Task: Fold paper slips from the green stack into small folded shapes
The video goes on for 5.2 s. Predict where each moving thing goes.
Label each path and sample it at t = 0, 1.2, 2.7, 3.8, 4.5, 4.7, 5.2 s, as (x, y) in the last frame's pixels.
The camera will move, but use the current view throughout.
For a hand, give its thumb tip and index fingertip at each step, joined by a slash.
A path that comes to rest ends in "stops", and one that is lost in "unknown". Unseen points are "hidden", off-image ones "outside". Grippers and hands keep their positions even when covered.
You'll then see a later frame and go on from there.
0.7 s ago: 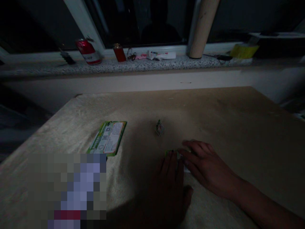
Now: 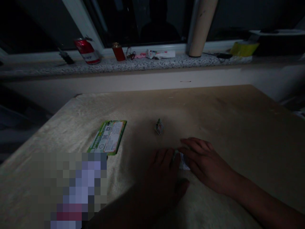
left hand: (187, 183)/(181, 158) (168, 182)/(168, 175) (175, 173)/(177, 157) (178, 170)/(179, 153) (176, 158)/(179, 157) (174, 156)/(178, 156) (182, 173)/(182, 164)
right hand: (187, 159)/(176, 149) (180, 165)/(177, 152) (199, 177)/(183, 148) (187, 151)/(187, 143) (190, 158)/(189, 158) (192, 159)/(191, 160) (191, 159)/(190, 162)

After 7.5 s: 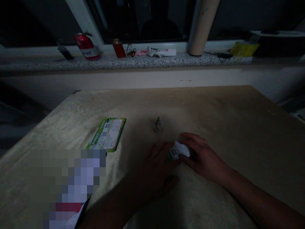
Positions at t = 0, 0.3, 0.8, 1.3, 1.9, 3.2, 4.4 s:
left hand: (174, 179)/(183, 159) (174, 179)/(183, 160) (175, 180)/(181, 161) (174, 180)/(181, 161) (172, 162)/(171, 151) (173, 160)/(174, 154) (170, 156)/(170, 157)
right hand: (183, 156)/(178, 143) (184, 155)/(179, 142) (193, 151)/(188, 137) (183, 155)/(180, 144) (185, 154)/(183, 138) (186, 154)/(182, 150) (186, 154)/(186, 155)

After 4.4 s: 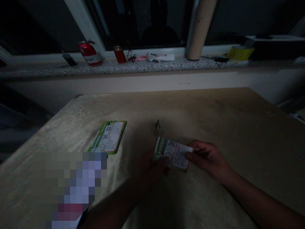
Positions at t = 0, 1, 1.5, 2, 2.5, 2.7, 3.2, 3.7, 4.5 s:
green and white printed paper slip: (173, 153) (174, 153) (174, 148) (181, 159) (175, 172) (174, 171) (175, 166) (175, 165) (176, 162)
left hand: (169, 158)/(170, 159) (169, 165)/(172, 155) (170, 162)/(175, 163) (173, 176)/(172, 181) (178, 168)/(178, 167) (175, 166)/(176, 166) (172, 161)/(171, 162) stops
right hand: (185, 156)/(184, 157) (189, 149)/(183, 145) (186, 160)/(183, 158) (192, 154)/(191, 162) (180, 174)/(180, 182) (182, 171)/(178, 171) (179, 163)/(177, 159) (179, 164)/(177, 159) (180, 165)/(178, 160)

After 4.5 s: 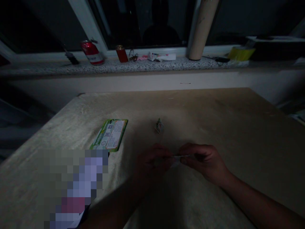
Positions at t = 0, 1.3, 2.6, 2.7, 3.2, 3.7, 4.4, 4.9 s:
green and white printed paper slip: (176, 160) (178, 161) (180, 160) (180, 159) (179, 157) (178, 166) (177, 165) (175, 160)
left hand: (173, 160)/(173, 159) (177, 164)/(177, 162) (177, 166)/(179, 165) (176, 164)/(179, 164) (175, 164)/(176, 163) (173, 160)/(172, 160) (171, 157)/(170, 158) (170, 151)/(168, 151)
right hand: (181, 162)/(179, 157) (182, 164)/(183, 163) (187, 166)/(187, 168) (186, 166)/(188, 167) (185, 164)/(191, 167) (185, 161)/(184, 162) (182, 159)/(182, 162) (180, 155)/(182, 163)

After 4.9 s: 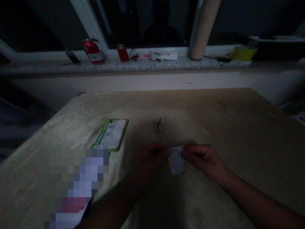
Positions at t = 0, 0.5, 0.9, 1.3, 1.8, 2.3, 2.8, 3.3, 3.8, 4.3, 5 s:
left hand: (172, 151)/(169, 151) (173, 151)/(170, 152) (173, 152)/(170, 153) (171, 151)/(169, 152) (170, 149)/(167, 150) (169, 148)/(167, 150) (171, 150)/(168, 151) (168, 150)/(168, 143) (169, 151)/(170, 153) (169, 154)/(170, 153) (169, 155)/(170, 149)
right hand: (182, 154)/(183, 163) (182, 155)/(185, 167) (182, 155)/(189, 168) (181, 158)/(190, 172) (180, 156)/(191, 169) (180, 158)/(190, 170) (181, 157)/(187, 168) (179, 154)/(178, 153) (179, 154)/(176, 153) (181, 160)/(177, 152) (182, 161)/(177, 147)

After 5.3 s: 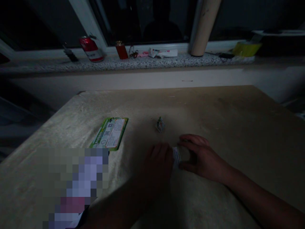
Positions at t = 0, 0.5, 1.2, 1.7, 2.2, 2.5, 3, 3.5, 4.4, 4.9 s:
green and white printed paper slip: (175, 156) (177, 157) (176, 157) (175, 157) (175, 159) (175, 160) (175, 160) (174, 161) (179, 171) (182, 168)
left hand: (169, 159)/(173, 152) (175, 163)/(176, 153) (177, 166)/(175, 152) (177, 167)/(175, 154) (175, 168)/(177, 154) (176, 169)/(177, 152) (177, 170)/(174, 149) (175, 168)/(174, 152) (177, 166)/(178, 166) (174, 161)/(173, 162)
right hand: (183, 165)/(178, 146) (180, 147)/(180, 139) (184, 160)/(179, 143) (183, 154)/(180, 143) (180, 152)/(177, 143) (181, 156)/(178, 149) (181, 158)/(179, 151) (180, 156)/(180, 155) (181, 165)/(183, 168) (187, 160)/(189, 163)

